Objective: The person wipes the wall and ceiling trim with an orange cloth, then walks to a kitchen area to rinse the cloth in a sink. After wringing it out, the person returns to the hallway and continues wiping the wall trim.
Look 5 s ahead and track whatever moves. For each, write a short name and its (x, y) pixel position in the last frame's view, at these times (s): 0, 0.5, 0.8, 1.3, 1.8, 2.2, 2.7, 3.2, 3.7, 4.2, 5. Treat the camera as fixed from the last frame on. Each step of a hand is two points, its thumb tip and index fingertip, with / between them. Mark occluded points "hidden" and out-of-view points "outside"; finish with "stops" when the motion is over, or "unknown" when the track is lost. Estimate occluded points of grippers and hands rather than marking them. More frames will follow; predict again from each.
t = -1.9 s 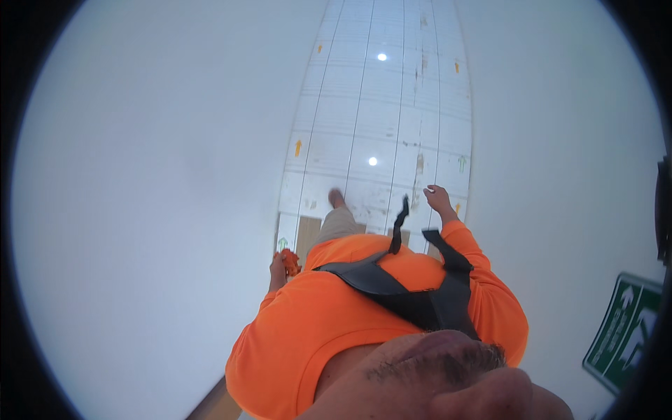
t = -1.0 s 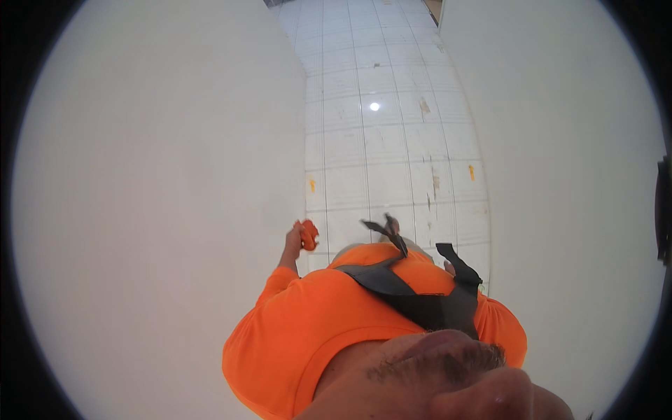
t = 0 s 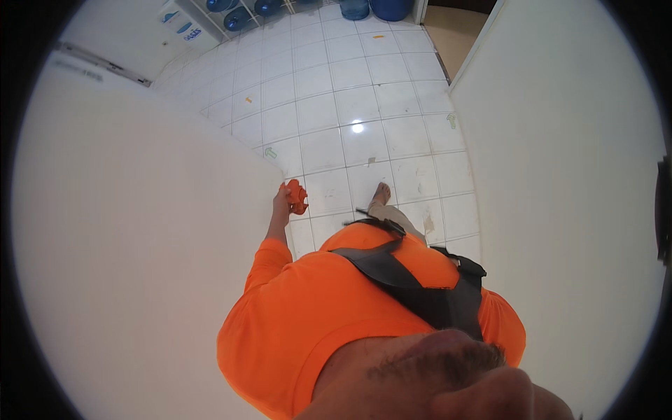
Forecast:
orange cloth: (296, 196) (300, 160) (322, 66) (395, 8) outside (524, 15) (552, 36) (612, 91) (631, 117) (638, 146) (634, 152)
left hand: (291, 192)/(294, 188) (288, 150)/(297, 149) (319, 57)/(324, 62) (394, 0)/(399, 8) outside (526, 11)/(527, 17) (554, 34)/(555, 39) (613, 87)/(614, 94) (633, 114)/(633, 120) (642, 143)/(638, 147) (639, 145)/(635, 145)
right hand: (435, 247)/(439, 253) (447, 108)/(449, 113) (442, 129)/(443, 134) (472, 79)/(473, 81) (489, 73)/(489, 78) (501, 81)/(499, 87) (554, 108)/(550, 114) (585, 134)/(581, 136) (624, 156)/(620, 158) (641, 149)/(639, 149) (637, 160)/(636, 155)

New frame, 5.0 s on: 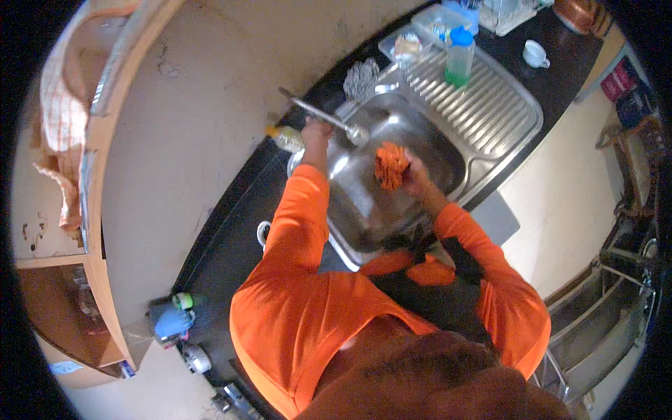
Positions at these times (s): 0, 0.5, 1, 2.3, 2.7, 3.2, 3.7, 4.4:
orange cloth: (391, 166) (393, 158) (383, 152) (372, 160) (369, 154) (374, 162) (390, 143) (396, 161)
left hand: (312, 112)/(322, 122) (388, 148)/(403, 147) (379, 143)/(386, 142) (367, 150)/(379, 151) (365, 143)/(377, 145) (361, 143)/(375, 145) (383, 139)/(398, 143) (388, 142)/(399, 145)
right hand: (404, 148)/(385, 148) (396, 146)/(389, 147) (384, 141)/(386, 147) (373, 152)/(372, 151) (369, 146)/(370, 148) (380, 145)/(371, 147) (387, 141)/(394, 140) (392, 146)/(392, 143)

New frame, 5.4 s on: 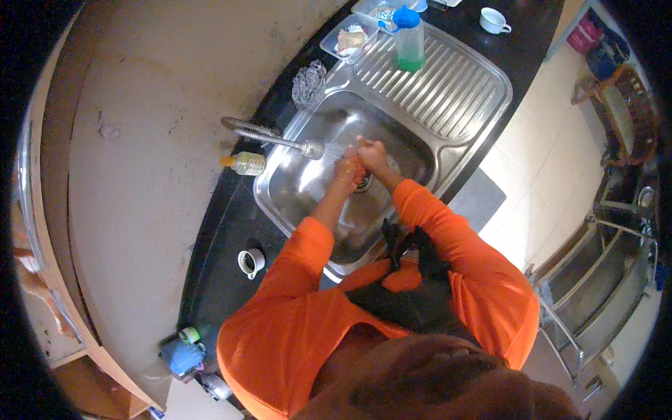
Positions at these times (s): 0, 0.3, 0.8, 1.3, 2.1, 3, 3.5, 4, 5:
orange cloth: (357, 165) (355, 169) (369, 158) (362, 163) (348, 180) (344, 199) (349, 193) (331, 202) (508, 368)
metal tap handle: (270, 136) (270, 136) (270, 136) (282, 146) (273, 138) (273, 138) (273, 138) (273, 138) hidden
left hand: (346, 148)/(354, 154) (341, 153)/(354, 155) (320, 158)/(340, 159) (273, 145)/(276, 141) (329, 169)/(346, 161) (357, 218)/(353, 212) (348, 204)/(349, 172) (330, 203)/(326, 182) (499, 379)/(522, 367)
right hand: (355, 139)/(356, 149) (354, 140)/(357, 147) (357, 155)/(358, 153) (346, 157)/(354, 170) (346, 168)/(338, 167) (349, 210)/(335, 198) (353, 210)/(357, 203) (344, 218)/(337, 190) (524, 364)/(518, 351)

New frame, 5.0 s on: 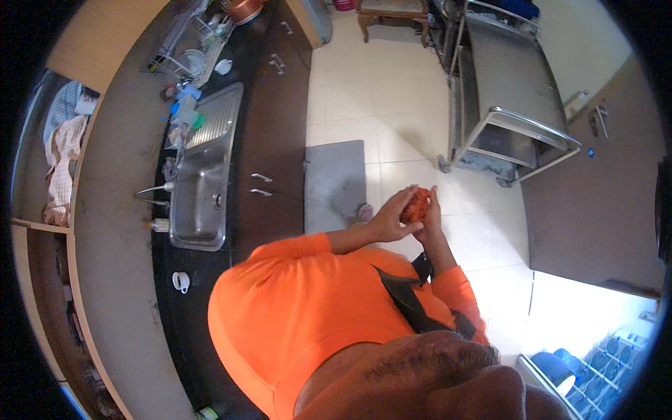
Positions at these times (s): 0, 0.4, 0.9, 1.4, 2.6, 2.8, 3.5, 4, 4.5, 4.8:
orange cloth: (415, 207) (505, 224) (556, 276) (565, 352) (614, 341) (624, 325) (643, 280) (644, 221) (641, 153) (630, 121)
left hand: (418, 223)/(414, 185) (510, 228)/(509, 218) (569, 265)/(562, 276) (571, 354)/(562, 353) (626, 330)/(618, 336) (635, 319)/(628, 324) (647, 278)/(647, 270) (647, 214)/(639, 208) (641, 144)/(640, 149) (627, 109)/(627, 116)
right hand: (435, 188)/(411, 187) (520, 227)/(513, 218) (561, 302)/(560, 303) (562, 357)/(562, 353) (610, 353)/(610, 349) (619, 339)/(615, 333) (648, 284)/(643, 275) (648, 218)/(643, 214) (643, 146)/(638, 143) (633, 119)/(626, 119)

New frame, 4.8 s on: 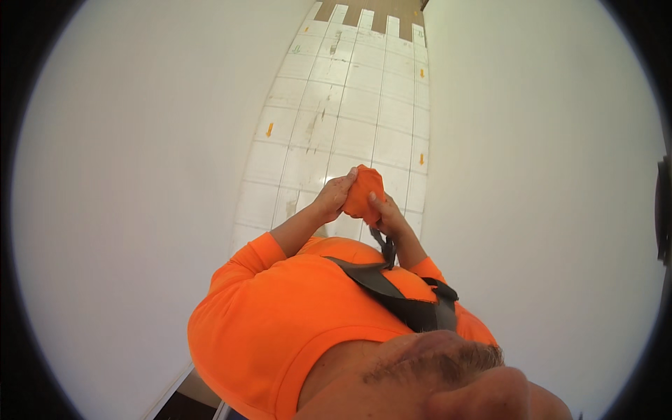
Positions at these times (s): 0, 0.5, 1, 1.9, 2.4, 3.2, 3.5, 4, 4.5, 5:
orange cloth: (364, 194) (415, 82) (402, 4) outside outside outside outside outside outside outside
left hand: (354, 168)/(365, 182) (415, 83)/(404, 63) (405, 7)/(395, 0) outside outside outside outside outside outside outside
right hand: (377, 191)/(361, 187) (432, 78)/(416, 75) (411, 1)/(396, 3) outside outside outside outside outside outside outside

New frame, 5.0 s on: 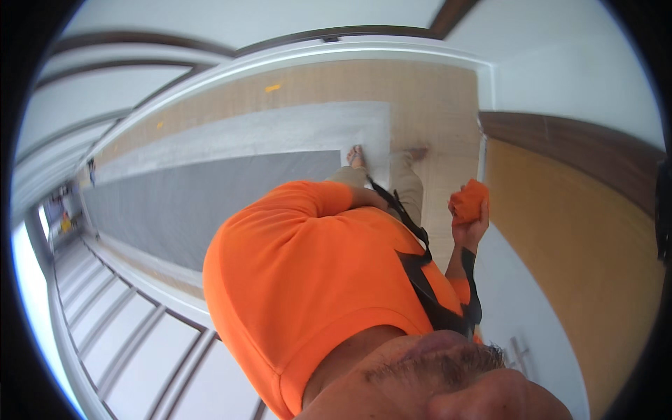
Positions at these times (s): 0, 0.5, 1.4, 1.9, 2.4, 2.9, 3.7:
orange cloth: (469, 202) (509, 138) (485, 103) (494, 80) (503, 82) (508, 79) (496, 107)
left hand: (380, 213)/(381, 211) (389, 178)/(386, 182) (484, 89)/(487, 80) (498, 74)/(498, 73) (504, 83)/(502, 72) (510, 79)/(511, 73) (499, 112)/(503, 110)
right hand: (489, 203)/(474, 185) (529, 145)/(513, 122) (496, 101)/(489, 98) (493, 92)/(488, 86) (493, 102)/(475, 95) (492, 106)/(478, 99) (476, 91)/(465, 85)

